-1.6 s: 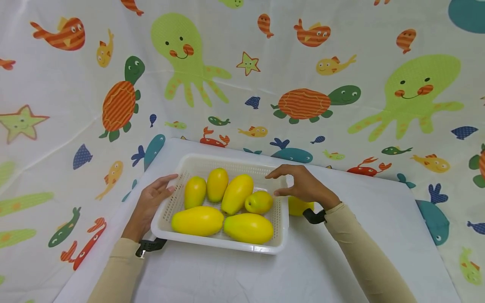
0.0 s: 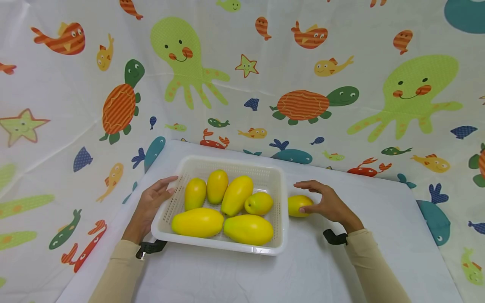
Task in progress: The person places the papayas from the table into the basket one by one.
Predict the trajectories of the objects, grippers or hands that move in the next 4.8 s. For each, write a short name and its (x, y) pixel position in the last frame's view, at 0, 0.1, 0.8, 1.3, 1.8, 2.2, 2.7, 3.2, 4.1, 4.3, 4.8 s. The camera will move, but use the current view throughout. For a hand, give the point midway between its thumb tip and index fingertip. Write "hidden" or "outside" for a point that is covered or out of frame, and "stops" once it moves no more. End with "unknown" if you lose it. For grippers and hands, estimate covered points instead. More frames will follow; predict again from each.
yellow papaya: (300, 206) (300, 206) (300, 207) (303, 205) (311, 199) (310, 194) (302, 187) (292, 183) (270, 179) (264, 180) (249, 182)
right hand: (293, 199) (293, 200) (291, 207) (298, 206) (308, 199) (306, 195) (299, 188) (288, 183) (267, 180) (261, 180) (245, 184)

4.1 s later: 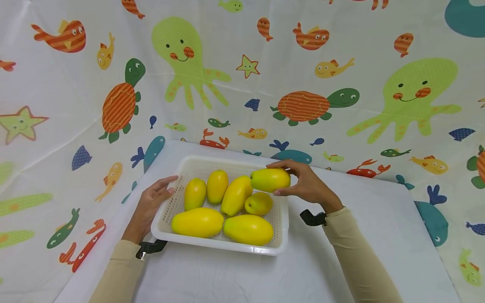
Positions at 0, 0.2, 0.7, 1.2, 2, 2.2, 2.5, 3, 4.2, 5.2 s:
yellow papaya: (271, 179) (264, 180) (250, 183) (238, 186) (225, 197) (223, 200) (221, 201) (216, 199) stops
right hand: (267, 180) (261, 181) (245, 184) (232, 187) (219, 198) (217, 201) (214, 202) (215, 197) (270, 194) (276, 199)

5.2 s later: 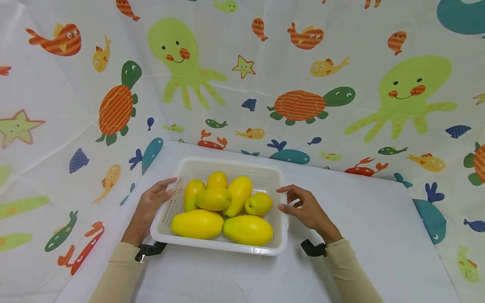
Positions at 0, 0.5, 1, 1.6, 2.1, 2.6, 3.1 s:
yellow papaya: (214, 199) (219, 201) (227, 202) (239, 205) (248, 205) (258, 206) (266, 209)
white plastic basket: (222, 206) (228, 208) (237, 210) (250, 212) (261, 213) (271, 215) (279, 219)
small yellow papaya: (258, 205) (265, 206) (273, 208) (284, 210) (293, 212) (304, 213) (311, 217)
left hand: (169, 185) (175, 185) (184, 187) (196, 189) (206, 189) (216, 190) (223, 193)
right hand: (274, 199) (280, 201) (289, 204) (301, 207) (312, 208) (322, 209) (331, 213)

